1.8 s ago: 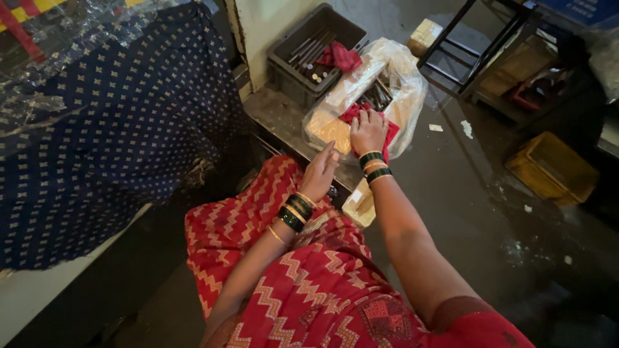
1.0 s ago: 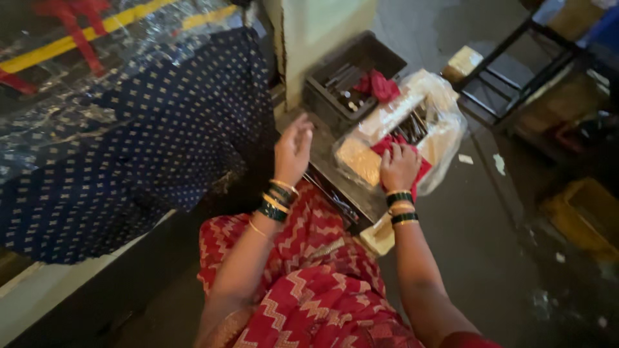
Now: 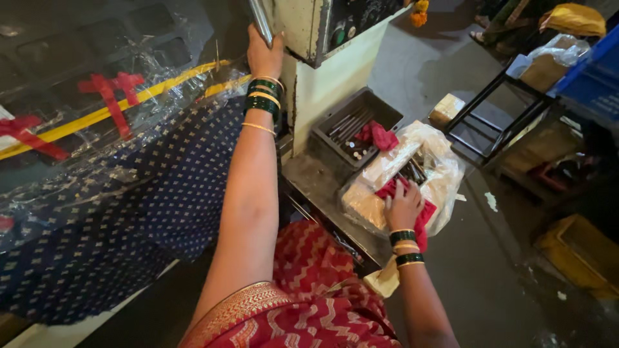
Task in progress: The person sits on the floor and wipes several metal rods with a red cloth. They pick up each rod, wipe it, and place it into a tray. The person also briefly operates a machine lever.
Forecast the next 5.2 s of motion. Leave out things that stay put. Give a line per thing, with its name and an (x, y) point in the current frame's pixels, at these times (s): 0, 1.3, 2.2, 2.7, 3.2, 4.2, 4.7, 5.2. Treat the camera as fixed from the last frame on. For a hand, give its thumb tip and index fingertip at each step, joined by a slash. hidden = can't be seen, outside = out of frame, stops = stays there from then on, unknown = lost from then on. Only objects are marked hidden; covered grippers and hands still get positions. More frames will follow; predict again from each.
sliding machine door with steel handle: (140, 92) (177, 75) (151, 82) (154, 83) (153, 90) hidden hidden (220, 87)
short metal rod: hidden hidden (220, 46) (222, 49) (260, 32) hidden hidden (410, 97)
left hand: (284, 20)/(253, 5) (248, 40)/(236, 42) (247, 72)/(239, 77) (249, 75)/(241, 81) (240, 76)/(232, 79) unknown
right hand: (388, 196)/(399, 181) (334, 75)/(329, 63) (236, 57)/(229, 46) (224, 44)/(221, 42) (261, 46)/(258, 41) (393, 115)/(396, 106) (400, 96)/(403, 96) (413, 84)/(414, 79)

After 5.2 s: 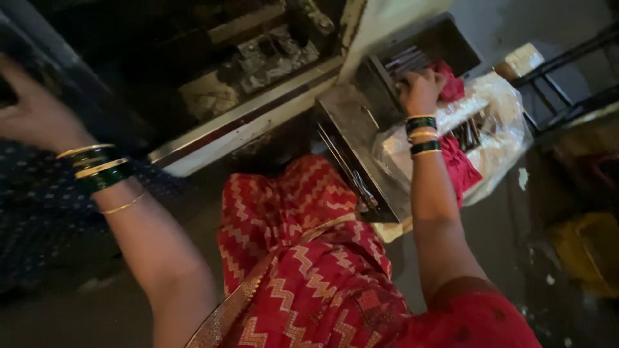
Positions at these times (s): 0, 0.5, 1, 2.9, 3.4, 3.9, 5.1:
sliding machine door with steel handle: (48, 63) (15, 39) outside outside outside outside outside
long metal rod: hidden (420, 28) (237, 74) hidden hidden hidden outside
left hand: (9, 61)/outside (2, 59)/outside (20, 55)/outside (37, 66)/(6, 77) (42, 68)/(10, 78) (39, 67)/(8, 79) (31, 72)/outside
right hand: (399, 84)/(401, 78) (395, 52)/(399, 41) (244, 94)/(243, 90) unknown

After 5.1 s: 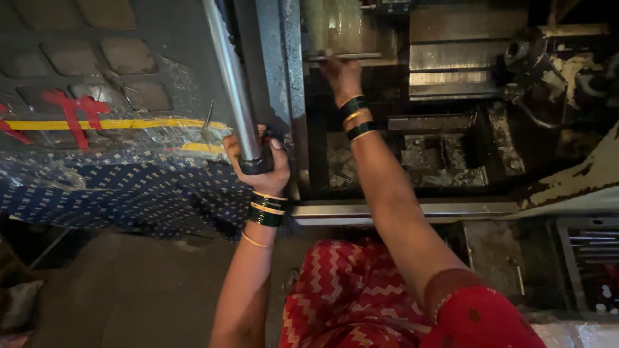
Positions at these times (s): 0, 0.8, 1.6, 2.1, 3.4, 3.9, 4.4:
sliding machine door with steel handle: (145, 102) (150, 99) (153, 103) (151, 104) (180, 69) (233, 66) (323, 68)
left hand: (274, 139)/(253, 137) (275, 137)/(254, 138) (276, 138)/(255, 139) (276, 137)/(255, 137) (260, 110)/(225, 99) (370, 114)/(326, 92) (512, 159)/(488, 97)
right hand: (324, 49)/(327, 45) (354, 71)/(379, 47) (353, 86)/(379, 49) (351, 85)/(379, 54) outside outside outside

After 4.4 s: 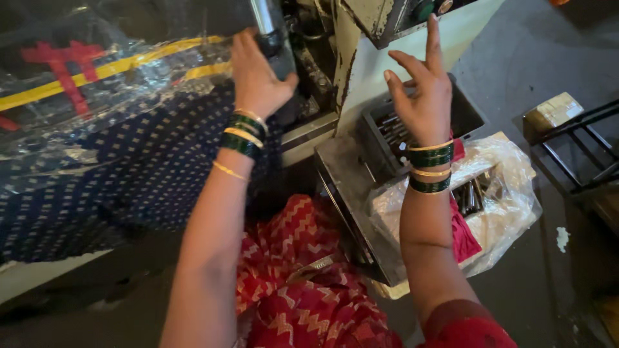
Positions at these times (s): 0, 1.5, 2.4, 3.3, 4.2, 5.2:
sliding machine door with steel handle: (135, 63) (196, 59) stops
left hand: (291, 77)/(244, 32) (352, 159)/(334, 118) (397, 257)/(402, 247) (406, 265)/(413, 258) (238, 232)/(242, 231) (285, 250)/(292, 245)
right hand: (390, 72)/(393, 55) (415, 92)/(416, 74) (417, 196)/(438, 181) (415, 194)/(445, 181) (408, 194)/(436, 178) (408, 199)/(436, 183)

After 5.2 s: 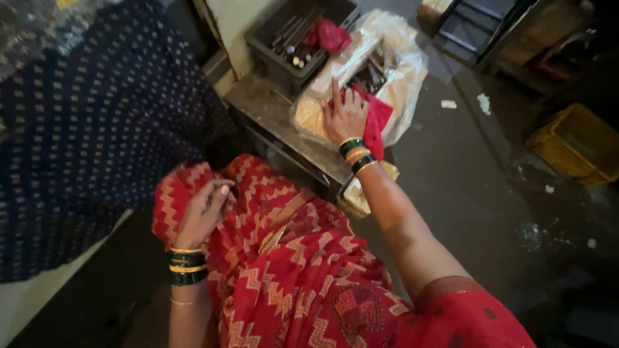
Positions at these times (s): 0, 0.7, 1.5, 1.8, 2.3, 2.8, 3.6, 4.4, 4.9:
large red cloth: (373, 116) (373, 116) (373, 116) (373, 116) (373, 116) (373, 116) (364, 116) (296, 164) (278, 177)
left hand: (225, 190)/(233, 186) (206, 227)/(216, 212) (214, 228)/(228, 217) (211, 204)/(225, 197) (263, 144)/(274, 142) (292, 174)/(299, 173) (280, 183)/(285, 179) (278, 146)/(296, 140) (256, 163)/(273, 155)
right hand: (323, 103)/(337, 75) (321, 102)/(335, 74) (323, 102)/(337, 75) (325, 103)/(338, 76) (328, 105)/(340, 79) (332, 108)/(346, 82) (350, 110)/(367, 88) (299, 130)/(296, 130) (281, 197)/(275, 190)

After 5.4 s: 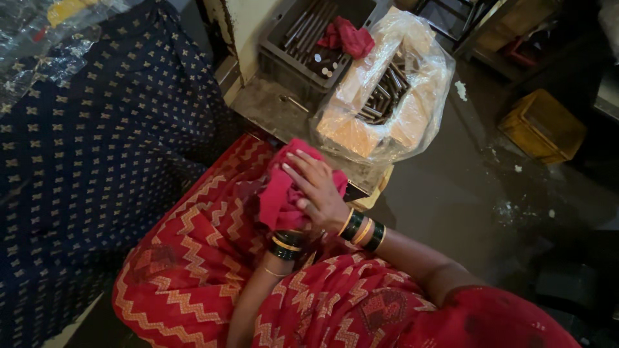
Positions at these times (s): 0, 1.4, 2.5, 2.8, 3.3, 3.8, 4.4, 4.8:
large red cloth: (288, 189) (318, 161) (371, 126) stops
small crumpled red cloth: (347, 37) (347, 37) (328, 35) (329, 36) stops
left hand: (292, 185)/(303, 167) (313, 176)/(336, 174) (326, 170)/(338, 170) (294, 83)/(301, 81) (291, 42)/(290, 38) (296, 51)/(289, 45) (295, 61)/(288, 52) (300, 62)/(286, 46)
right hand: (297, 201)/(289, 169) (325, 169)/(329, 149) (327, 45)/(329, 22) (326, 49)/(324, 30) (327, 55)/(324, 31) stops

